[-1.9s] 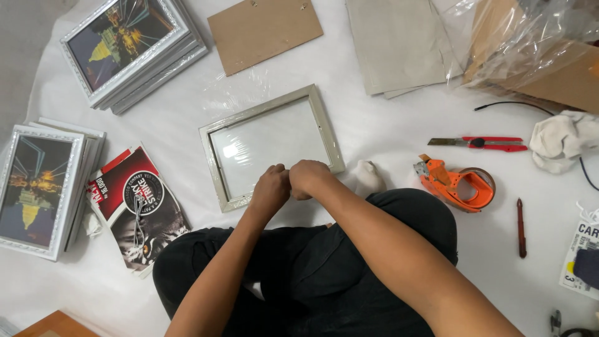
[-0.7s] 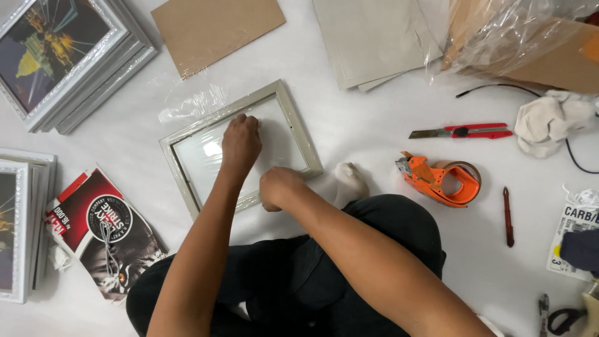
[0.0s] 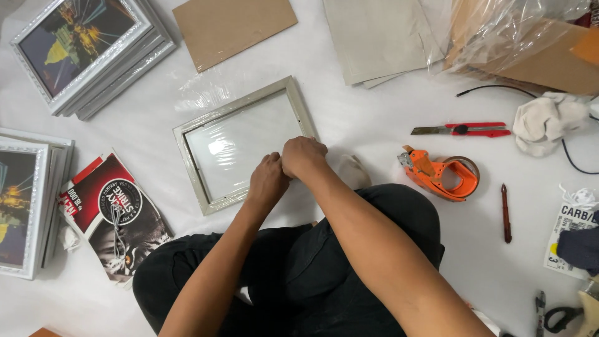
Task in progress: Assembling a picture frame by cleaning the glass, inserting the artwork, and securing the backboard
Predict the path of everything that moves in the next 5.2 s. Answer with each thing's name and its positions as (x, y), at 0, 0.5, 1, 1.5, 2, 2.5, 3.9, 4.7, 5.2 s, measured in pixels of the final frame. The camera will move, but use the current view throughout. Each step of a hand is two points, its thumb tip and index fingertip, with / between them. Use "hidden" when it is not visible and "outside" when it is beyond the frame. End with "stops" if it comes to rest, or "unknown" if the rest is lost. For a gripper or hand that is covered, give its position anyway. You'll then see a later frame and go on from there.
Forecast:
left hand: (285, 173)/(283, 176) (270, 105)/(271, 105) (281, 119)/(282, 120) (297, 166)/(298, 166) (282, 111)/(280, 112) (269, 107)/(267, 107) (285, 106)/(283, 109) (188, 148)/(191, 153) (275, 117)/(277, 118)
right hand: (298, 163)/(297, 158) (292, 159)/(295, 158) (292, 160)/(297, 158) (296, 148)/(302, 142) (294, 141)/(300, 139) (292, 143)/(295, 141) (290, 154)/(293, 157) (293, 161)/(294, 168) (285, 168)/(287, 163)

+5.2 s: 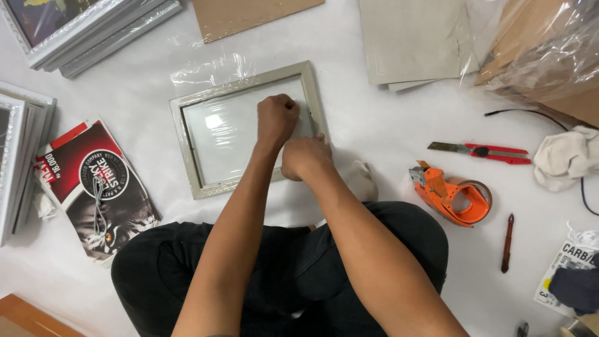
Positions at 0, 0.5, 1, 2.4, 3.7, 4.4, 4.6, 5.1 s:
Lucky Strike tiger poster: (97, 189) (97, 189) (97, 189) (97, 189) (97, 189) (97, 189) (106, 187) (109, 184)
left hand: (293, 107)/(295, 108) (228, 128)/(228, 128) (212, 154)/(216, 155) (213, 148)/(215, 147) (310, 106)/(320, 101) (154, 182)/(116, 194) (142, 183)/(145, 187) (144, 176)/(142, 178)
right hand: (299, 167)/(300, 160) (299, 163)/(303, 168) (304, 162)/(305, 166) (313, 160)/(316, 154) (293, 112)/(282, 114) (285, 138)/(283, 134) (290, 136)/(288, 133) (293, 140)/(290, 137)

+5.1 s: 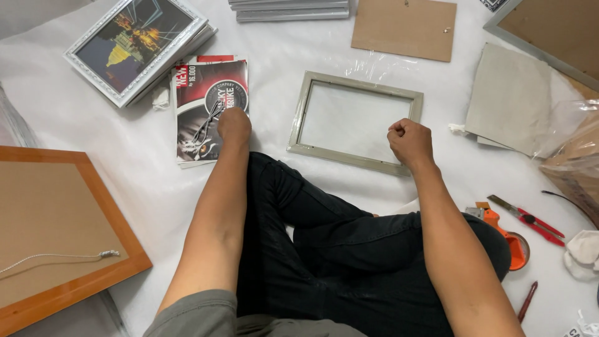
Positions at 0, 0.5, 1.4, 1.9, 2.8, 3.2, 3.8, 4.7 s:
Lucky Strike tiger poster: (212, 112) (215, 117) (232, 68) (379, 117) (365, 116) (367, 113) (368, 115) (367, 118)
left hand: (241, 120)/(237, 121) (248, 122)/(241, 124) (231, 96)/(236, 100) (369, 148)/(364, 131) (326, 127)/(307, 116) (324, 131)/(309, 114) (326, 133)/(311, 115) (325, 134)/(310, 120)
right hand: (394, 136)/(390, 134) (392, 143)/(388, 142) (385, 139)/(384, 140) (426, 120)/(432, 119) (414, 138)/(426, 125) (401, 151)/(436, 130) (401, 150)/(435, 131) (409, 144)/(434, 135)

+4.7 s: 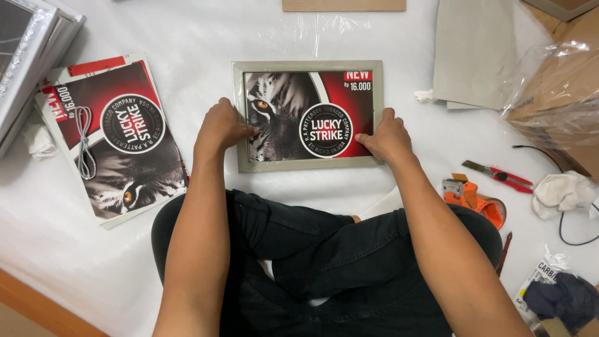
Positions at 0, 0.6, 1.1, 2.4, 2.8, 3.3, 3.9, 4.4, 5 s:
Lucky Strike tiger poster: (310, 115) (321, 121) (314, 139) stops
clear plastic film: (315, 36) (315, 36) (301, 51) (307, 127) (301, 131) (306, 143) (304, 124) (305, 125) (314, 129)
left hand: (258, 135)/(233, 116) (265, 63)/(253, 50) (250, 14)/(253, 12) (295, 174)/(296, 144) (289, 174)/(293, 149) (287, 146)/(273, 127) (303, 141)/(267, 104) (299, 140)/(266, 100) (323, 176)/(303, 122)
right hand: (360, 135)/(386, 117) (362, 136)/(383, 116) (353, 137)/(374, 119) (371, 151)/(376, 148) (348, 163)/(353, 135) (340, 161)/(351, 145) (321, 127)/(347, 100) (319, 129)/(345, 99) (331, 139)/(348, 117)

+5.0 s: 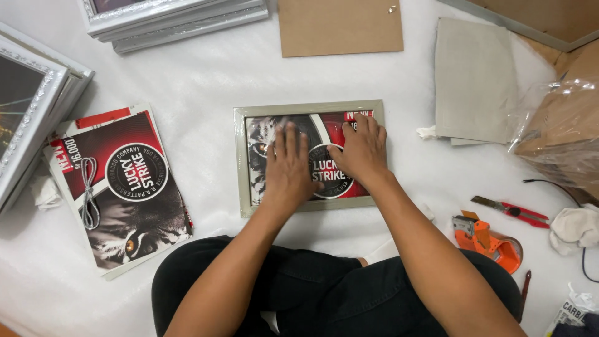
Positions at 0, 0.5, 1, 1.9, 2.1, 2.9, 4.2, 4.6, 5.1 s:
brown backboard with metal hangers: (340, 22) (340, 22) (369, 9) (349, 65) (311, 82) (310, 108) (304, 133) (305, 139) (307, 147)
left hand: (324, 186)/(301, 133) (340, 190)/(347, 161) (353, 203)/(364, 172) (238, 82)/(246, 73) (235, 106)/(224, 76) (245, 114)/(242, 95) (247, 140)/(236, 93) (248, 147)/(241, 98) (247, 152)/(245, 110)
right hand: (330, 148)/(345, 126) (375, 96)/(380, 90) (399, 39)/(442, 29) (438, 100)/(441, 81) (384, 106)/(396, 85) (375, 133)/(385, 112) (373, 156)/(380, 135) (357, 148)/(370, 89) (360, 156)/(366, 98)

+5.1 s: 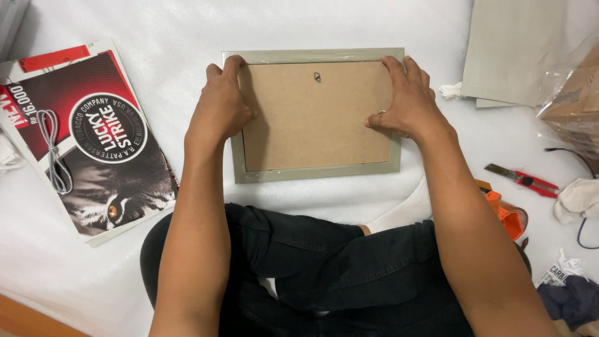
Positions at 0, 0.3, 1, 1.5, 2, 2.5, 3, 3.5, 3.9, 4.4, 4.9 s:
left hand: (246, 116)/(243, 64) (247, 115)/(240, 71) (238, 115)/(241, 75) (244, 116)/(220, 86) (244, 113)/(221, 89) (243, 123)/(221, 103) (232, 125)/(226, 122) (238, 126)/(229, 120) stops
right hand: (371, 127)/(387, 58) (371, 125)/(386, 65) (369, 118)/(380, 69) (392, 112)/(394, 90) (383, 118)/(381, 102) (398, 117)/(400, 115) (394, 115)/(394, 122) stops

